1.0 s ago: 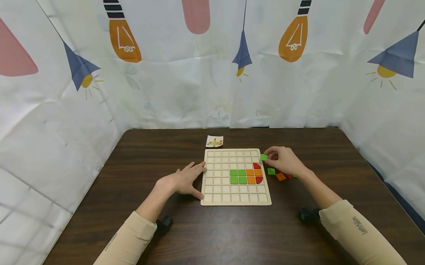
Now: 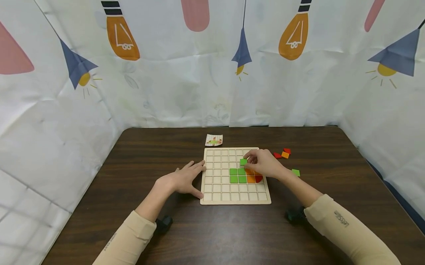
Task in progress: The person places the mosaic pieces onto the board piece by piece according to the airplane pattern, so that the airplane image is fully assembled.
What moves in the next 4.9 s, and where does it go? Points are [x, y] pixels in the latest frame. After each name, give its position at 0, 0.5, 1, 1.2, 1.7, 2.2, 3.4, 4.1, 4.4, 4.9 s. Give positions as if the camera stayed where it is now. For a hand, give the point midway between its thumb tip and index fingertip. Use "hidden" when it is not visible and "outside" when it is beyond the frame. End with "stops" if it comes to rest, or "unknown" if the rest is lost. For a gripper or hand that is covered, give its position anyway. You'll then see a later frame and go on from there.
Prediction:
green square tile: [244, 162] [235, 166] [229, 168] [228, 169] [227, 171] stops
right hand: [239, 164] [230, 168] [224, 171] [222, 171] [220, 173] [219, 174] [248, 165] [263, 168] stops

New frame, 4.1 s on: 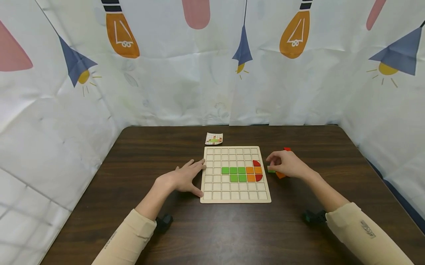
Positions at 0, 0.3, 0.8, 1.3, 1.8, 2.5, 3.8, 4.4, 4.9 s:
green square tile: [271, 169] [271, 169] [269, 166] [269, 166] [268, 166] [266, 160] [246, 166] [238, 169] [233, 172]
right hand: [263, 167] [266, 168] [266, 166] [265, 167] [266, 168] [263, 163] [241, 169] [234, 171] [228, 175]

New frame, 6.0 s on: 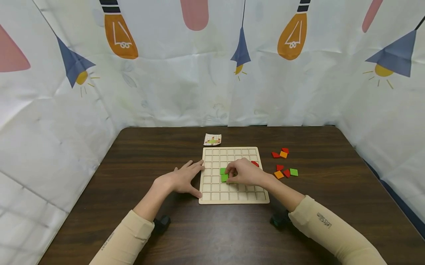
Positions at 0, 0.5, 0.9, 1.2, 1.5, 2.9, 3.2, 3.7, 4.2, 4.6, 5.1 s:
green square tile: [294, 172] [294, 172] [294, 172] [294, 172] [294, 172] [294, 172] [295, 171] [295, 171] [295, 169] [292, 166] [282, 163]
right hand: [219, 181] [221, 181] [227, 180] [237, 179] [248, 176] [287, 170] [289, 171] [291, 174] [291, 172] [287, 169] [279, 166]

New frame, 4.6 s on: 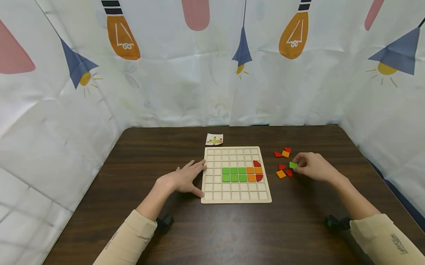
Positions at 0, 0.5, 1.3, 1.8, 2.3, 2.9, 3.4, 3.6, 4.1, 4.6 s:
green square tile: [294, 166] [284, 162] [272, 161] [260, 162] [249, 165] [236, 170] [225, 174] [223, 175] [218, 176] [217, 178]
right hand: [289, 168] [281, 165] [269, 163] [256, 165] [245, 168] [231, 173] [219, 177] [217, 178] [212, 179] [211, 181]

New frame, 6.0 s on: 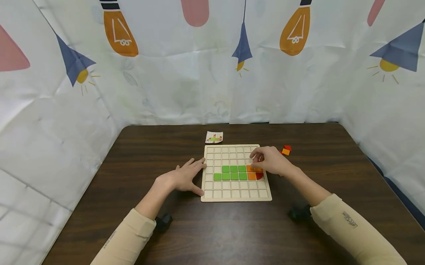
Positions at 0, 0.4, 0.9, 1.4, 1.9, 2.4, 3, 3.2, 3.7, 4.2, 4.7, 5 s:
red quarter-circle tile: [277, 152] [277, 152] [277, 152] [277, 152] [273, 155] [272, 156] [272, 154] [272, 154] [263, 156] [250, 158] [238, 162] [233, 163]
right hand: [245, 164] [259, 160] [272, 155] [273, 155] [269, 157] [267, 158] [269, 157] [268, 156] [259, 157] [245, 160] [233, 163] [227, 165]

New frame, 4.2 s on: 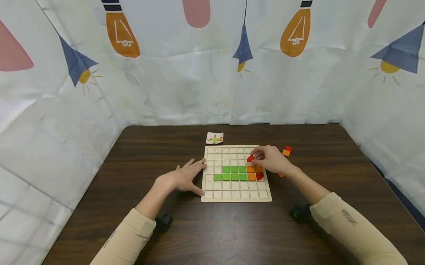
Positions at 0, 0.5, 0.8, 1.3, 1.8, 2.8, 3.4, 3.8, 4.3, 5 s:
red quarter-circle tile: [250, 158] [238, 162] [233, 164] [225, 168] [220, 169] stops
right hand: [246, 160] [233, 164] [227, 166] [219, 169] [214, 171] [213, 172] [213, 171] [212, 170] [227, 163] [259, 153]

